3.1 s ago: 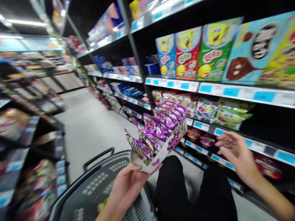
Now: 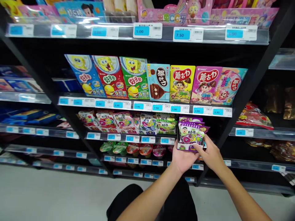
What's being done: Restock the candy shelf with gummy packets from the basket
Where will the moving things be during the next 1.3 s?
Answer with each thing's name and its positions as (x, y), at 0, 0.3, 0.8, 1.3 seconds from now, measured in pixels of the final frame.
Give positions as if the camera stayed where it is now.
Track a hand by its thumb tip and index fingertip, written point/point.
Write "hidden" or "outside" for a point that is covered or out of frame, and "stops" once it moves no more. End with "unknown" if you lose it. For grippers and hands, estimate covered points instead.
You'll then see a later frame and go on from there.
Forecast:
box of purple gummy packets: (191, 134) (191, 134) (190, 133) (192, 124)
left hand: (184, 139)/(193, 133) (181, 142)/(194, 140) (169, 173)/(178, 170) (162, 197)/(170, 191)
right hand: (195, 143)/(198, 133) (194, 143)/(200, 133) (192, 148)/(186, 146) (193, 135)/(191, 132)

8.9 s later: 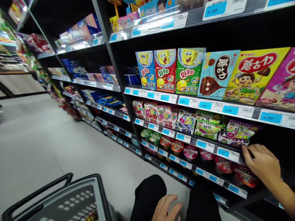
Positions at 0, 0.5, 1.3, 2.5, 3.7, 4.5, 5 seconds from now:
right hand: (242, 148)/(247, 151) (242, 147)/(248, 157) (245, 149)/(247, 156) (242, 148)/(249, 159) (244, 148)/(247, 158) stops

